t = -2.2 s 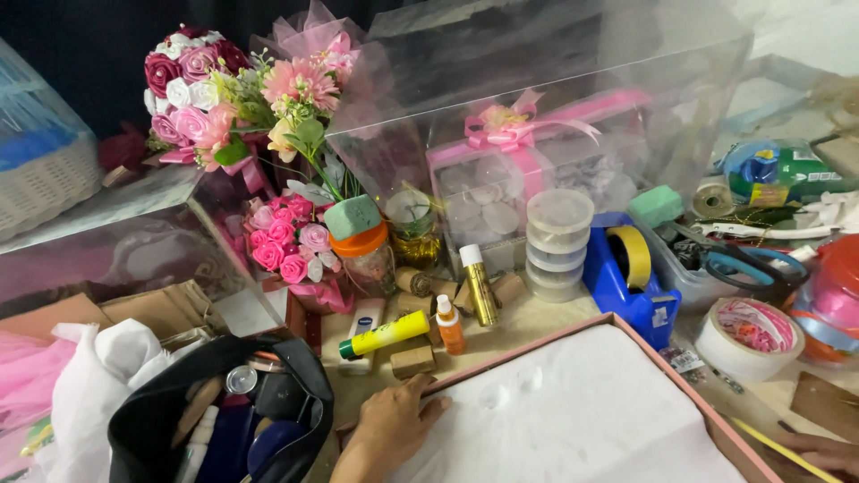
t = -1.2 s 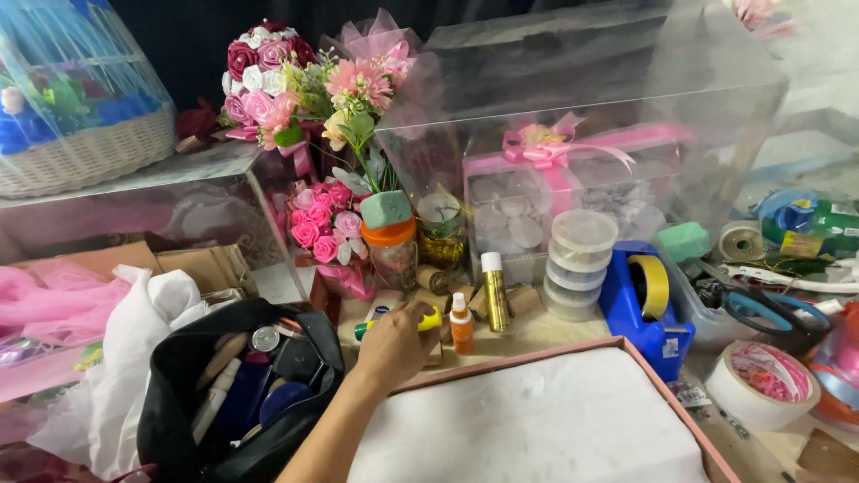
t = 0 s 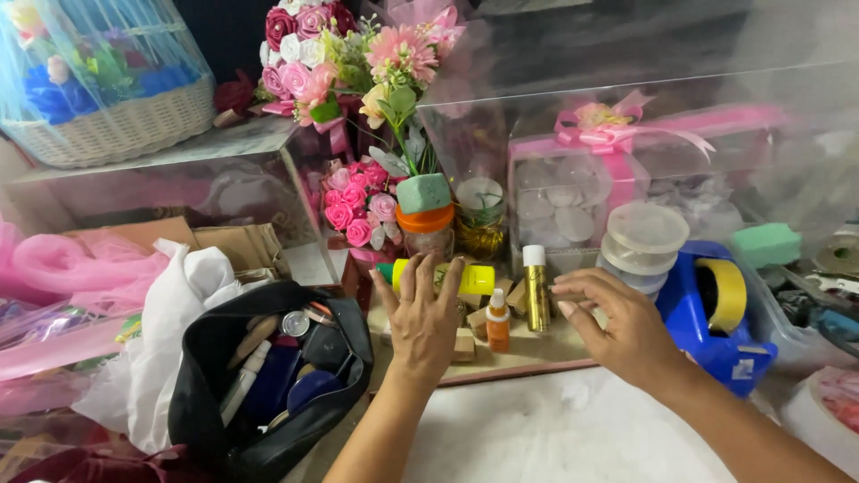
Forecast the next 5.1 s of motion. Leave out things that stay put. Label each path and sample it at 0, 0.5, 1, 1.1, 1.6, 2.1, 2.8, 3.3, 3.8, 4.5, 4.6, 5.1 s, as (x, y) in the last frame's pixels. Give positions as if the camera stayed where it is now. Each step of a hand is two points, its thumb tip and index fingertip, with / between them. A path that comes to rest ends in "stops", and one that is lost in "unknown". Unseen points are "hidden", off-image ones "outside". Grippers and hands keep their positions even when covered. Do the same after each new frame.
yellow bottle with green cap: (438, 278) (537, 280) (531, 361) (530, 364) (531, 375) (534, 375) (522, 378) stops
gold bottle with white cap: (536, 288) (536, 288) (536, 288) (536, 288) (536, 288) (536, 288) (536, 288) (536, 288) (534, 287) (587, 364) (584, 368) (546, 376)
left hand: (442, 290)/(460, 267) (501, 296)/(492, 260) (535, 346)/(524, 308) (532, 348)/(524, 309) (533, 370)/(533, 334) (541, 374)/(518, 346) (515, 331)/(511, 303) (466, 291)/(469, 284) (482, 299)/(471, 306) (479, 305)/(476, 300) (480, 304)/(476, 301) (471, 295)/(471, 297)
right hand: (562, 307)/(550, 295) (552, 322)/(534, 306) (529, 400)/(524, 378) (529, 403)/(530, 381) (532, 405)/(541, 390) (544, 400)/(543, 395) (568, 334)/(538, 320) (558, 299)/(552, 283) (518, 279)/(542, 277) (584, 365)/(593, 346) (582, 375)/(590, 345) (573, 400)/(583, 386)

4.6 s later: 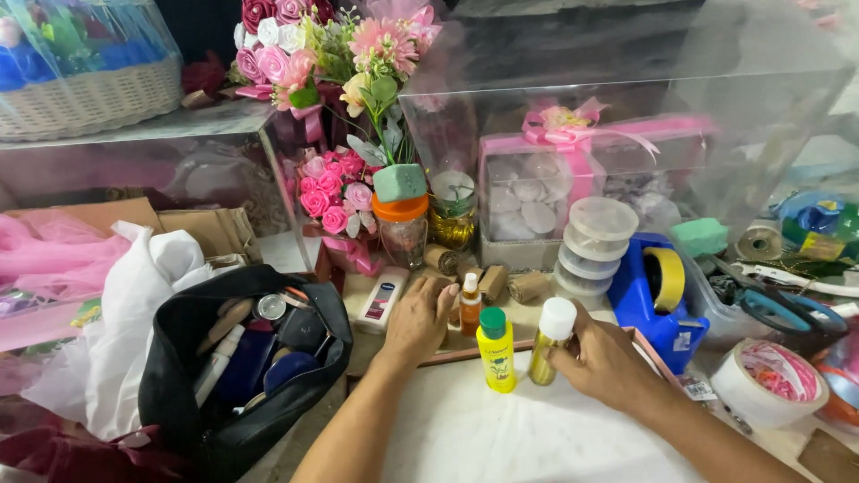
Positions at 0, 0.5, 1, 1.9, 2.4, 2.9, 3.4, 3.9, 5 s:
gold bottle with white cap: (550, 342) (516, 350) (513, 341) (517, 289) stops
small orange spray bottle: (470, 306) (470, 306) (470, 306) (470, 306) (470, 306) (471, 305) (472, 305) (469, 296) (561, 335)
left hand: (454, 288)/(449, 287) (446, 278)/(445, 282) (452, 274)/(454, 287) (490, 277)/(501, 277) (452, 267)/(459, 259) (474, 274)/(481, 260) (474, 275)/(470, 266) (481, 300)/(464, 289) (526, 368)/(506, 289)
right hand: (548, 350)/(555, 324) (539, 375)/(548, 361) (520, 365)/(519, 337) (508, 310)/(523, 301) (553, 298)/(546, 271) (490, 353)/(493, 328) (509, 353)/(488, 328) (497, 355)/(488, 331) (553, 352)/(548, 340)

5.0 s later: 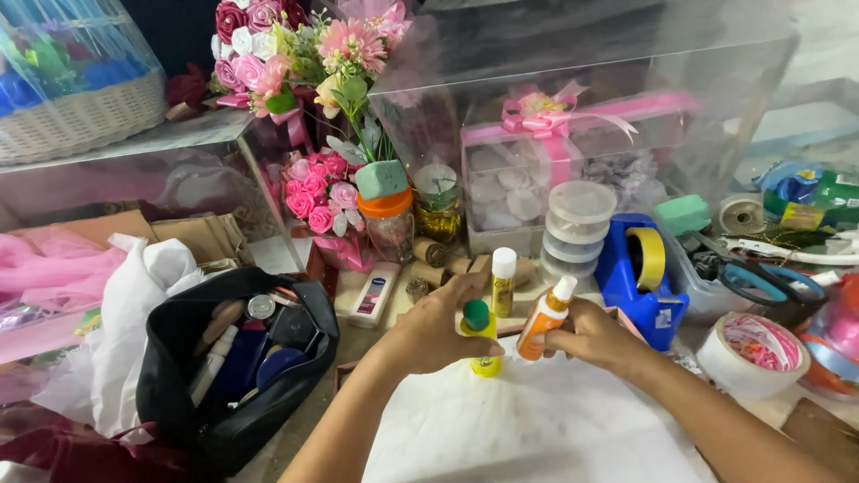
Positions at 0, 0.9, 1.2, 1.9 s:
small orange spray bottle: (545, 321) (527, 337) stops
left hand: (499, 354)/(481, 279) (502, 344)/(479, 327) (497, 344)/(476, 326) (499, 359)/(483, 333)
right hand: (535, 338)/(531, 326) (522, 358)/(520, 343) (521, 356)/(525, 347) (512, 337)/(511, 331)

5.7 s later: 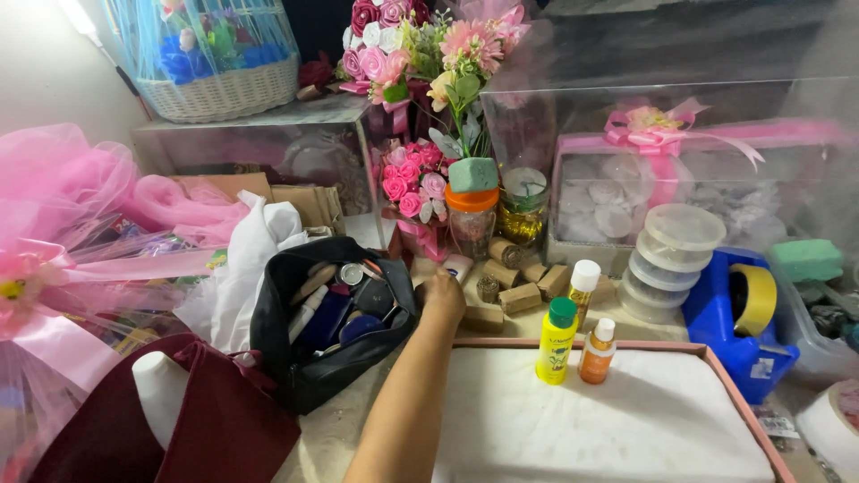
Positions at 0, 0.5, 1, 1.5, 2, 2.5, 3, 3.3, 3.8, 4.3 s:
pink Vaseline lotion bottle: (452, 276) (459, 244) (484, 294) (501, 318) (436, 304) (467, 317) (500, 326) stops
left hand: (451, 291)/(446, 277) (466, 271)/(442, 251) (505, 326)/(487, 305) (513, 338)/(504, 315) (447, 297)/(456, 303) (455, 293)/(470, 299) (497, 319)/(502, 316) (499, 327)/(496, 316) (502, 340)/(499, 326) (501, 343)/(497, 327)

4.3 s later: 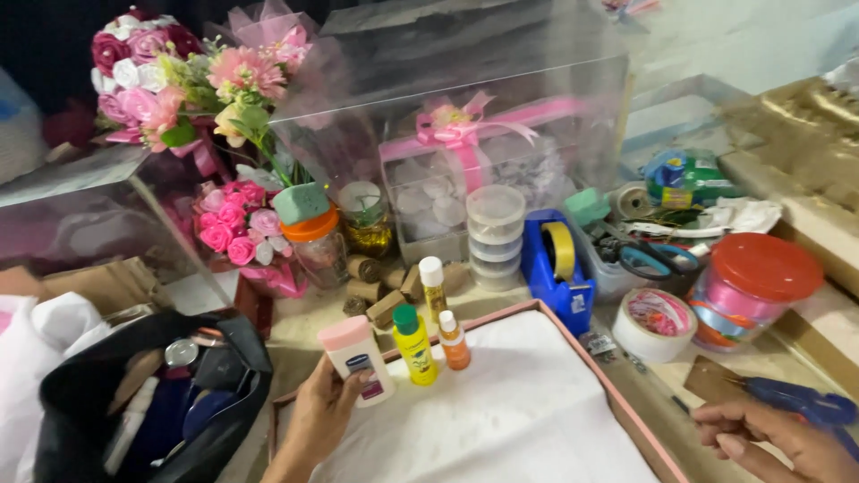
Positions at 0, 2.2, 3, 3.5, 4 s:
pink Vaseline lotion bottle: (357, 362) (361, 360) (371, 445) (368, 480) hidden
left hand: (365, 376)/(360, 359) (355, 363)/(349, 325) (363, 399)/(356, 375) (351, 438)/(332, 413) (453, 466)/(406, 430)

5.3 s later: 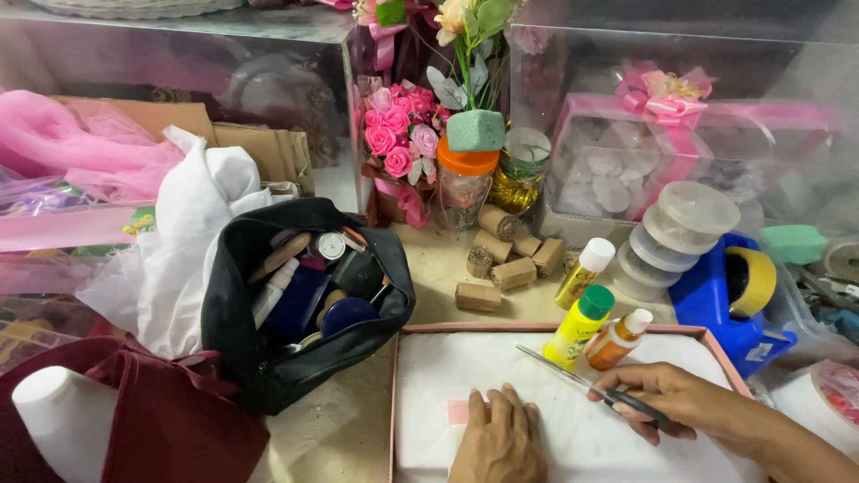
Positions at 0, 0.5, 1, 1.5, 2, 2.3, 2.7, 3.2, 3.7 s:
right hand: (615, 407)/(591, 405) (612, 401)/(604, 418) (609, 420)/(591, 421) (615, 405)/(594, 409) (621, 397)/(603, 398) (627, 385)/(604, 391) (619, 391)/(601, 401) (624, 393)/(598, 394) (620, 408)/(584, 382)

